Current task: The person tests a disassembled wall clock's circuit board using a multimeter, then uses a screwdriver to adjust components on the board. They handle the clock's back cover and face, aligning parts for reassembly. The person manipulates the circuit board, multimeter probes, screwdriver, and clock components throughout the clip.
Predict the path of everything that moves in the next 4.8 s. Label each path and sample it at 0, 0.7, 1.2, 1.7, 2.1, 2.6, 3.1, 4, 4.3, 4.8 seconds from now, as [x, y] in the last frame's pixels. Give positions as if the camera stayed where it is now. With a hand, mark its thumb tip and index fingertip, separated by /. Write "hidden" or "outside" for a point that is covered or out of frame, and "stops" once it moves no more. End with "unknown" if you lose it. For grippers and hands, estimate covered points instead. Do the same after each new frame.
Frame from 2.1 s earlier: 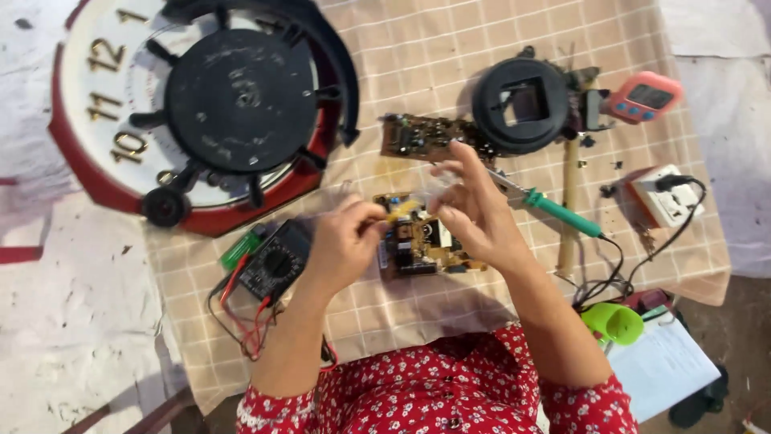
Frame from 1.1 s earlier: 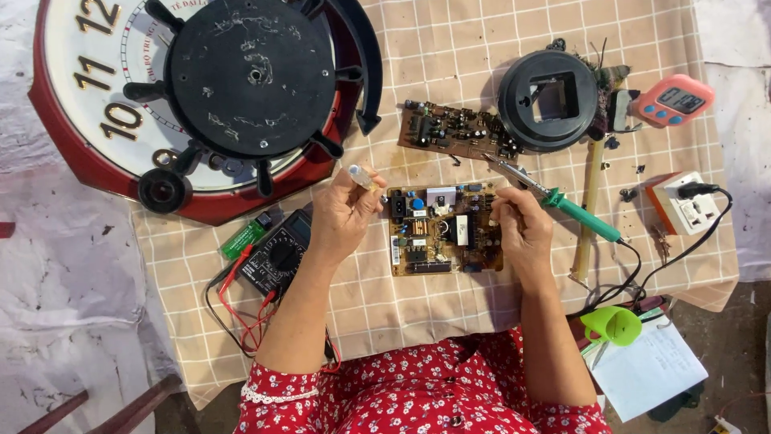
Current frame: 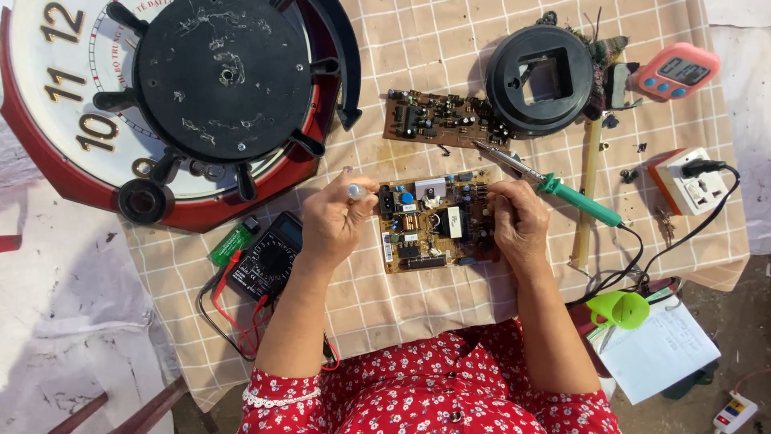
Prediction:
clear and yellow tester screwdriver: [359, 192] [368, 190] [360, 197] [374, 196] [360, 196] [365, 193] [373, 209] [358, 196] [372, 206] [364, 202]
left hand: [376, 195]/[378, 187] [374, 192]/[377, 188] [382, 196]/[360, 175] [390, 198]/[372, 187] [355, 198]/[360, 175] [385, 192]/[374, 180] [399, 209]/[385, 198] [350, 207]/[374, 181] [401, 213]/[379, 200] [380, 205]/[377, 187]

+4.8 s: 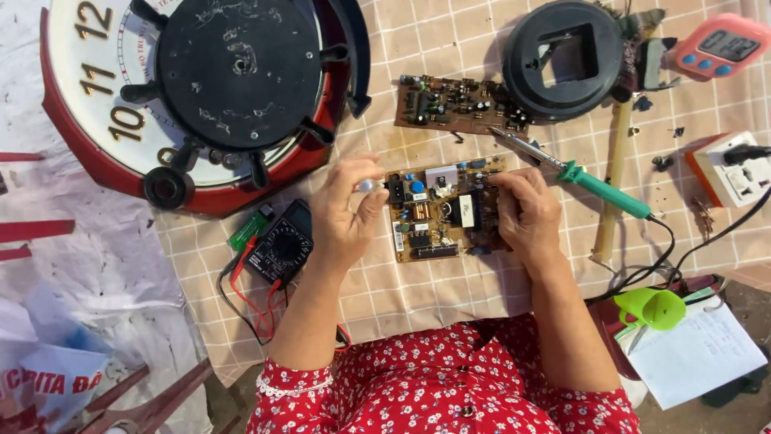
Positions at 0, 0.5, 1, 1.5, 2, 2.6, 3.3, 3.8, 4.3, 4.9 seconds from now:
clear and yellow tester screwdriver: [370, 186] [358, 185] [350, 201] [347, 208] [380, 191] [370, 187] [431, 167] [425, 178] [425, 182] [434, 200]
left hand: [386, 189]/[384, 171] [370, 189]/[380, 161] [383, 182]/[374, 171] [375, 190]/[377, 177] [377, 196]/[387, 181] [382, 188]/[374, 178] [442, 175]/[436, 157] [436, 182]/[428, 164] [439, 186]/[429, 172] [449, 201]/[428, 196]
right hand: [505, 185]/[491, 181] [505, 184]/[492, 182] [504, 185]/[491, 181] [503, 185]/[491, 180] [504, 186]/[492, 181] [505, 185]/[494, 182] [529, 184]/[516, 184] [521, 182]/[511, 184] stops

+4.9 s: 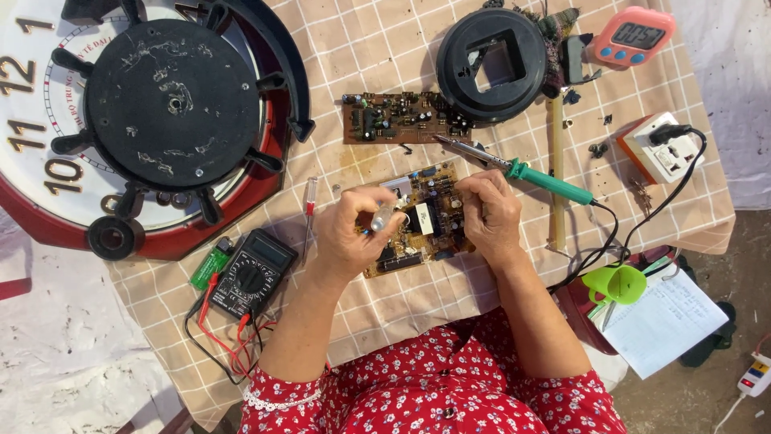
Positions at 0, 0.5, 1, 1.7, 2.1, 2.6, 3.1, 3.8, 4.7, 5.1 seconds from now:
left hand: [400, 214]/[378, 212] [393, 231]/[404, 208] [389, 214]/[382, 191] [387, 215]/[386, 194] [390, 218]/[389, 199] [393, 218]/[387, 208] [391, 219]/[386, 206] [415, 221]/[401, 204] [398, 219]/[405, 200] [403, 228]/[404, 197]
right hand: [467, 186]/[458, 189] [465, 187]/[455, 190] [466, 188]/[453, 190] [468, 190]/[453, 190] [466, 189]/[453, 190] [464, 188]/[453, 191] [464, 189]/[453, 190] [439, 249]/[430, 237] [400, 240]/[395, 242] [400, 235]/[395, 228]

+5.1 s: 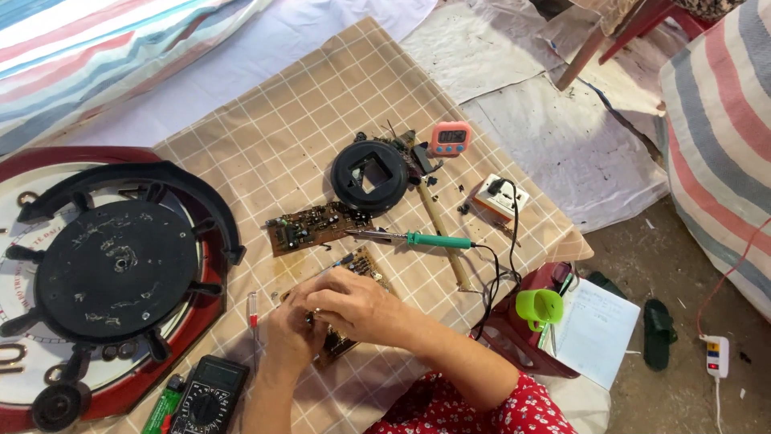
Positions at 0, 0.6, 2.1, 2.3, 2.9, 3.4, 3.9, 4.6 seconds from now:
clear and yellow tester screwdriver: hidden hidden [322, 294] [368, 273] [384, 268] [395, 277] [383, 279] [384, 272]
left hand: [326, 309]/[321, 284] [320, 299]/[317, 297] [330, 295]/[322, 283] [308, 291]/[294, 277] [303, 288]/[299, 292] stops
right hand: [313, 308]/[307, 303] [311, 312]/[296, 310] [316, 299]/[318, 295] [386, 272]/[387, 262] [401, 270]/[405, 261] [414, 281]/[418, 270] [395, 283]/[399, 271] [399, 266]/[394, 263]

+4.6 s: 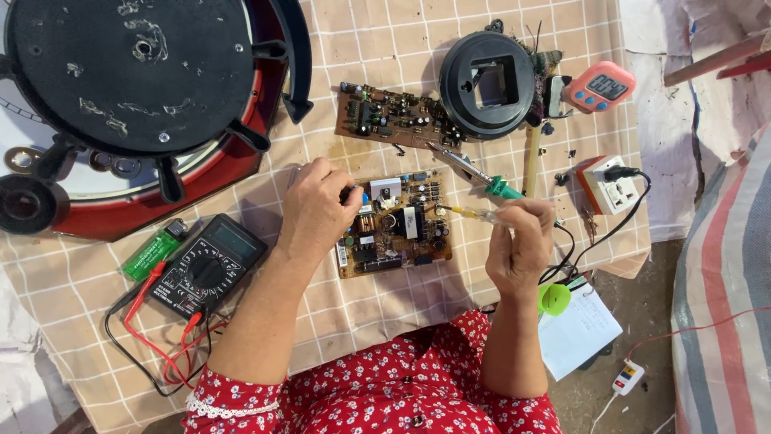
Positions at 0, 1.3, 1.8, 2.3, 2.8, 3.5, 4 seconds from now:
clear and yellow tester screwdriver: [479, 216] [480, 220] [485, 222] [487, 217] [484, 218] [480, 219] [495, 207]
left hand: [357, 186]/[350, 186] [359, 187]/[353, 188] [362, 189]/[353, 187] [367, 185]/[359, 180] [490, 226]/[505, 217] [493, 227]/[478, 209] [502, 209]/[497, 200]
right hand: [503, 218]/[498, 211] [486, 228]/[491, 220] [491, 226]/[481, 227] [504, 224]/[492, 226] [488, 224]/[505, 188] [467, 230]/[460, 225] [469, 230]/[461, 226]

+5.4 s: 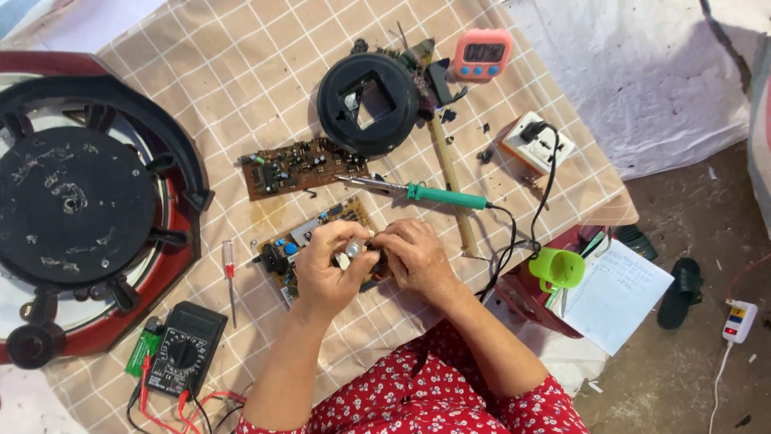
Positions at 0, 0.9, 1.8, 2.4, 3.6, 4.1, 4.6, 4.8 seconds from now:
clear and yellow tester screwdriver: [353, 250] [345, 244] [299, 269] [253, 337] [275, 314] stops
left hand: [380, 250]/[361, 234] [357, 246]/[337, 241] [297, 271]/[297, 255] [242, 346]/[248, 328] [274, 357]/[254, 341] unknown
right hand: [384, 245]/[373, 240] [383, 246]/[375, 241] [382, 243]/[372, 243] [365, 284]/[365, 261] [376, 271]/[373, 240] [359, 276]/[353, 251] stops

